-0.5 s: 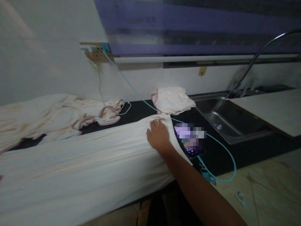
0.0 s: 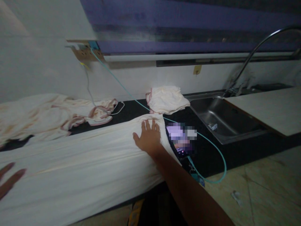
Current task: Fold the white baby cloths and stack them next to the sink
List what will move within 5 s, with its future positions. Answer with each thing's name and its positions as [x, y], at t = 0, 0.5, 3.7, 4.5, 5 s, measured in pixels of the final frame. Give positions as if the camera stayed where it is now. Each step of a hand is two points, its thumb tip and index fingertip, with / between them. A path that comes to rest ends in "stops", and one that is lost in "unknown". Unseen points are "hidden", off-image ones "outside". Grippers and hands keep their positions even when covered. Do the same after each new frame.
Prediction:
long white cloth: [66, 176] [64, 178] [39, 198] [17, 180] outside
right hand: [135, 134]/[144, 122] [130, 141]/[135, 131] outside/[155, 219] [152, 175]/[148, 180] [145, 133]/[153, 148]

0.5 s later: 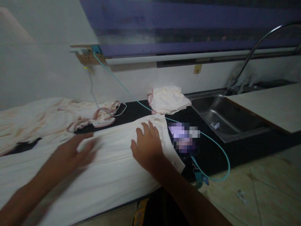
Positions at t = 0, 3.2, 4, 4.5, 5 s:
long white cloth: [71, 179] [48, 197] [29, 180] outside outside
left hand: [105, 139]/[103, 134] [185, 172]/[175, 167] unknown
right hand: [133, 142]/[137, 132] [164, 224]/[160, 217] [155, 174]/[151, 179] [147, 134]/[155, 148] [144, 139]/[147, 146]

